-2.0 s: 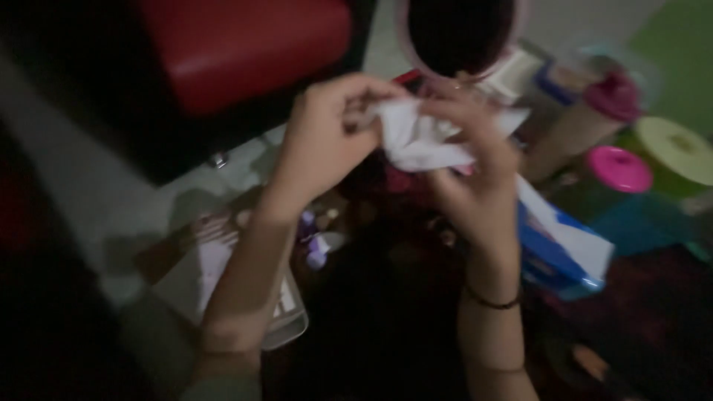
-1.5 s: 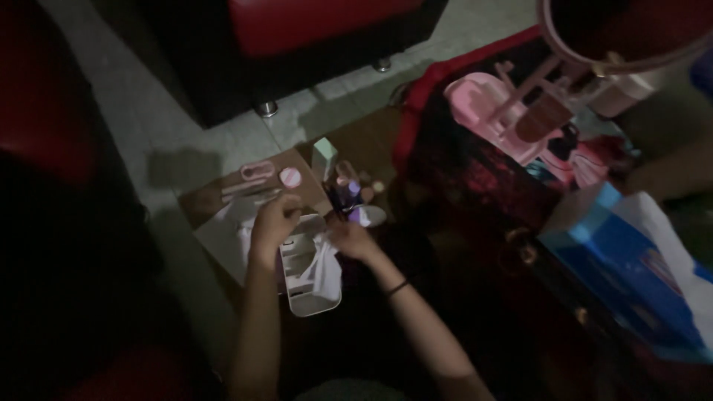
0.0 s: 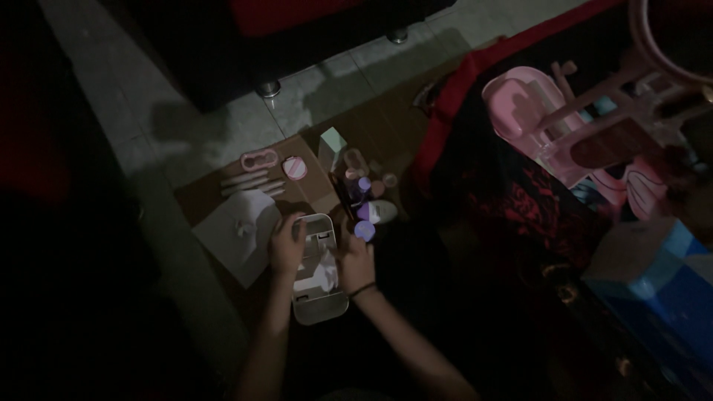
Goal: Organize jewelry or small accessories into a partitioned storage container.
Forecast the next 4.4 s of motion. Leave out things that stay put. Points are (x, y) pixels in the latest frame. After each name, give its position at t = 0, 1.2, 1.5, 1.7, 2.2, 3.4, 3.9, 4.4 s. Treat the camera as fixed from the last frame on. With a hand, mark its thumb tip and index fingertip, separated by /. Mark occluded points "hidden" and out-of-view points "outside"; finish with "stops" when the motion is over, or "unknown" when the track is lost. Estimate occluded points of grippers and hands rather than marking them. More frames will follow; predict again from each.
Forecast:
right hand: (337, 258)/(330, 247) (335, 271)/(327, 256) (332, 268)/(326, 260) (336, 263)/(333, 263) (333, 265)/(331, 261) (336, 247)/(338, 242) (336, 266)/(338, 261) (336, 267)/(337, 262)

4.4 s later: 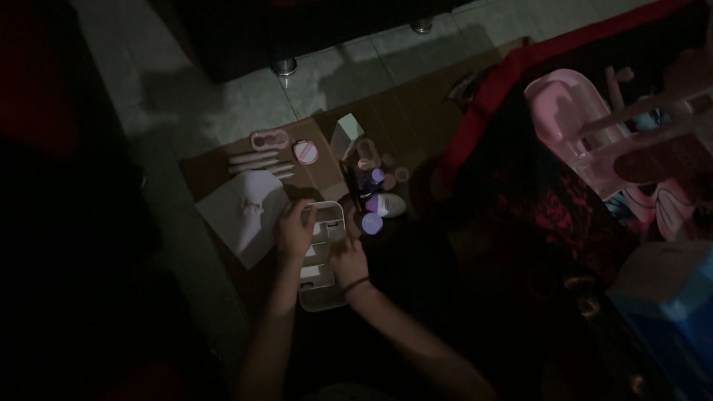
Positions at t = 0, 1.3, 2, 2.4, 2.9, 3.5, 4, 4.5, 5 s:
right hand: (339, 256)/(340, 251) (340, 246)/(339, 231) (341, 245)/(342, 240) (342, 259)/(347, 257) (346, 253)/(348, 252) (346, 262)/(350, 269) (345, 245)/(348, 251) (342, 240)/(341, 233) (344, 272)/(341, 268)

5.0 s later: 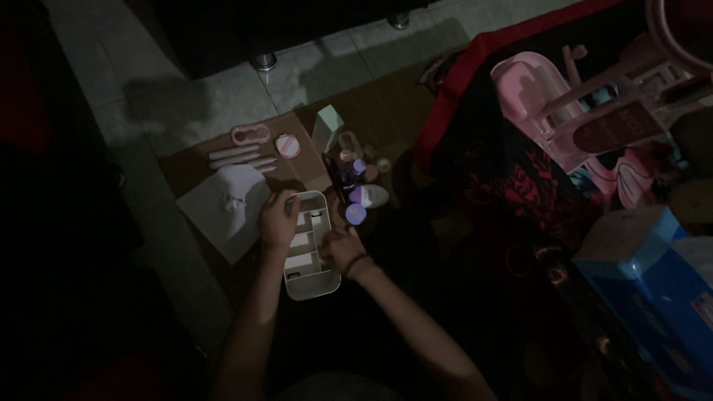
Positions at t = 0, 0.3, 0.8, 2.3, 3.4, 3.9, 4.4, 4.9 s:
white tissue: hidden hidden hidden hidden hidden (330, 228) (337, 217) (337, 209)
left hand: (297, 197)/(293, 193) (297, 196)/(292, 193) (296, 195)/(292, 192) (296, 194)/(292, 192) (297, 197)/(292, 194) (297, 196)/(293, 193) (319, 210)/(321, 210) (331, 214)/(330, 207)
right hand: (329, 263)/(325, 259) (327, 255)/(326, 254) (326, 261)/(328, 255) (327, 251)/(329, 248) (322, 230)/(328, 230) (332, 235)/(328, 217) (340, 226)/(338, 208) (344, 218)/(339, 204)

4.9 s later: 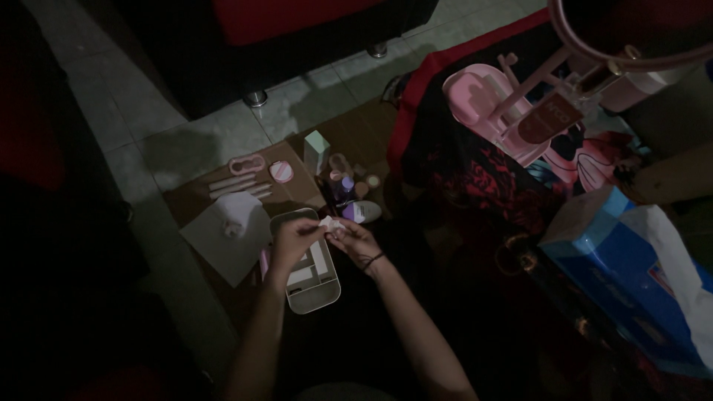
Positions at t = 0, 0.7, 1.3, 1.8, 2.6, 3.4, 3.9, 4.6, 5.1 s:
left hand: (324, 229)/(323, 223) (312, 237)/(318, 228) (285, 219)/(288, 210) stops
right hand: (338, 232)/(332, 220) (322, 238)/(323, 229) (323, 253)/(324, 251) (318, 235)/(318, 231) (335, 264)/(336, 260) (327, 280)/(325, 278) (327, 247)/(329, 246) (331, 274)/(332, 265) (326, 266)/(327, 264)

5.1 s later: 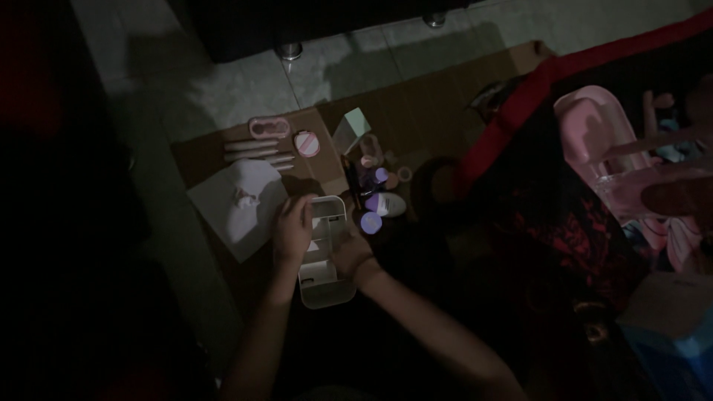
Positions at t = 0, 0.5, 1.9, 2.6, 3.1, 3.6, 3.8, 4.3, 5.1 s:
white tissue: hidden hidden hidden hidden hidden (340, 262) (336, 220) (269, 195) hidden
left hand: (309, 202)/(314, 196) (309, 202)/(314, 195) (315, 206)/(317, 201) (315, 204)/(317, 197) (313, 205)/(316, 199) (308, 201)/(313, 194) (293, 186)/(300, 189) (274, 194)/(274, 187) (503, 242)/(529, 213)
right hand: (340, 258)/(341, 255) (347, 261)/(349, 262) (344, 238)/(339, 226) (343, 245)/(345, 245) (341, 261)/(344, 259) (345, 255)/(346, 249) (342, 220)/(342, 215) (289, 193)/(276, 190) (663, 361)/(596, 290)

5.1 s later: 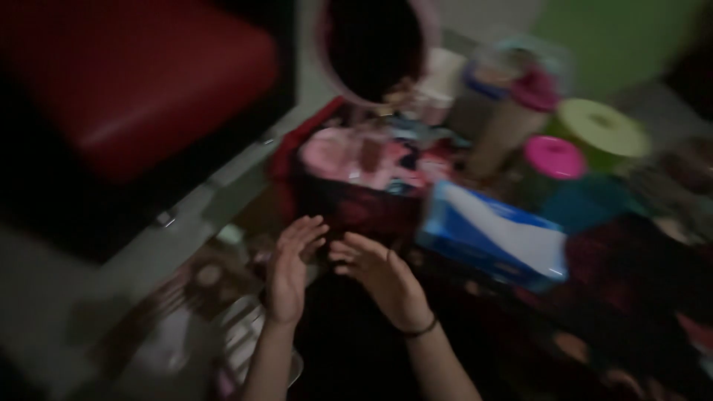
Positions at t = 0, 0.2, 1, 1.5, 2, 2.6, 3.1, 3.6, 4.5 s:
white partitioned organizer: (247, 340) (247, 340) (247, 340) (247, 340) (247, 340) (247, 340) (247, 340) (236, 334) (239, 320)
white tissue: (504, 231) (504, 231) (469, 206) (392, 143) (290, 268) (266, 321) (272, 318) (253, 350) hidden
left hand: (284, 241)/(305, 215) (407, 221)/(412, 197) (472, 212)/(476, 195) (378, 141)/(380, 119) (260, 263)/(260, 250) (232, 302)/(234, 290) (239, 309)/(232, 294) (196, 315)/(198, 315) (194, 320)/(197, 316)
right hand: (391, 250)/(347, 235) (469, 252)/(472, 228) (517, 239)/(520, 233) (426, 146)/(421, 129) (289, 242)/(285, 238) (265, 297)/(256, 293) (294, 296)/(278, 289) (262, 343)/(262, 328) (251, 357)/(253, 345)

